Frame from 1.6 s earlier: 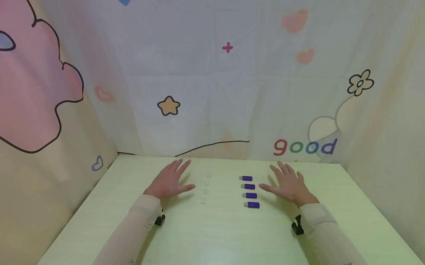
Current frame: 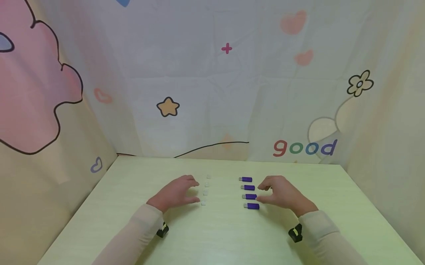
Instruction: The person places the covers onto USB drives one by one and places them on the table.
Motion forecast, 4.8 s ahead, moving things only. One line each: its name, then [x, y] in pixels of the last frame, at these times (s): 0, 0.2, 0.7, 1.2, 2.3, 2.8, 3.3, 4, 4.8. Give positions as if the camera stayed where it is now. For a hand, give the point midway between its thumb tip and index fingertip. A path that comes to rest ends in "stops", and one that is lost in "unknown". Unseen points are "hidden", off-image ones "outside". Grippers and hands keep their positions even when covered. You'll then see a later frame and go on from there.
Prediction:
left hand: [201, 190] [203, 193] [206, 199] [203, 200] [203, 198] [204, 200] [203, 199] [202, 199] [207, 199]
right hand: [255, 191] [253, 194] [251, 200] [250, 202] [250, 205] [249, 206] [249, 208] [248, 207] [243, 201]

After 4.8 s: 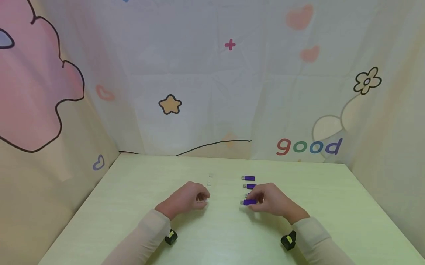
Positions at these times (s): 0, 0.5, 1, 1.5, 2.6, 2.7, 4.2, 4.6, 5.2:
purple USB drive: [248, 202] [246, 199] [242, 198] [239, 199] [236, 200] [236, 200] [231, 199] [229, 199] [227, 200]
clear plastic USB cap: [207, 200] [213, 198] [218, 197] [222, 198] [227, 200] [227, 200] [224, 200] stops
left hand: [209, 198] [214, 196] [220, 195] [224, 196] [228, 198] [228, 198] [227, 198] [226, 197] [223, 197]
right hand: [246, 201] [243, 198] [240, 196] [236, 198] [234, 198] [234, 198] [228, 198] stops

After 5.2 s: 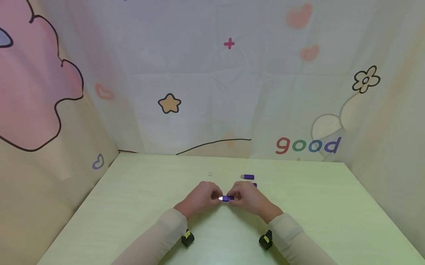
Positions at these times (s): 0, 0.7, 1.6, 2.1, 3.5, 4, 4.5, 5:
left hand: [222, 196] [223, 197] [223, 198] [219, 195] [209, 188] [208, 189] [206, 189] [204, 190]
right hand: [227, 196] [229, 198] [229, 199] [233, 195] [249, 192] [249, 192] [249, 193] [250, 196]

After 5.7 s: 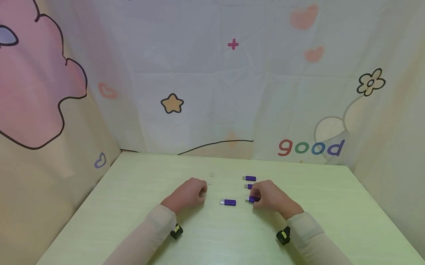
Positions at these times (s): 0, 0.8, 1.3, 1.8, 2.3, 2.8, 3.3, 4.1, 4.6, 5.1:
purple USB drive: [252, 199] [249, 197] [244, 196] [241, 197] [239, 197] [237, 197] [237, 197] [234, 195] [232, 193] [230, 193]
clear plastic USB cap: hidden [212, 195] [218, 196] [224, 197] [226, 197] [228, 197] [228, 197] [227, 195] [225, 193] [224, 193]
left hand: [205, 192] [216, 193] [221, 194] [225, 195] [226, 194] [228, 195] [229, 195] [229, 193] [227, 192] [226, 191]
right hand: [252, 198] [246, 195] [241, 195] [238, 196] [235, 196] [234, 196] [234, 195] [231, 194] [229, 192] [229, 191]

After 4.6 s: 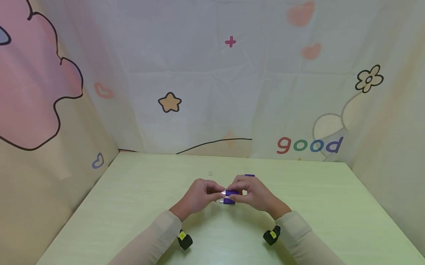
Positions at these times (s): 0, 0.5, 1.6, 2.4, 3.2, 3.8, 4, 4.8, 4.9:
left hand: [226, 191] [225, 190] [223, 189] [224, 189] [223, 188] [218, 180] [214, 178] [210, 177] [210, 179]
right hand: [227, 191] [227, 190] [231, 191] [232, 191] [233, 190] [240, 184] [243, 184] stops

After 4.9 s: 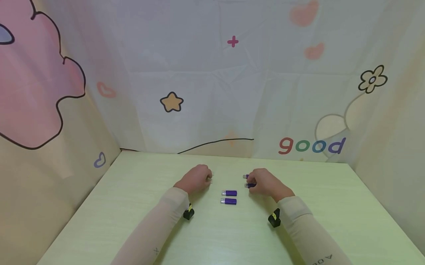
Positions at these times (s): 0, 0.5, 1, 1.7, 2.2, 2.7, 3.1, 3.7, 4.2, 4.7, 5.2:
purple USB drive: [252, 185] [250, 186] [249, 186] [249, 188] [249, 188] [249, 185] [246, 185] [244, 185] [240, 184] [236, 185] [235, 184]
clear plastic USB cap: [210, 182] [210, 182] [211, 184] hidden hidden [207, 183] [209, 183] [214, 183] [218, 183] [222, 184] [224, 184]
left hand: [211, 179] [208, 179] [209, 180] [208, 182] [207, 181] [208, 181] [211, 180] [215, 182] [219, 181] [223, 182] [225, 183]
right hand: [247, 184] [247, 185] [247, 186] [247, 188] [247, 187] [246, 185] [243, 185] [241, 184] [237, 184] [235, 184] [233, 184]

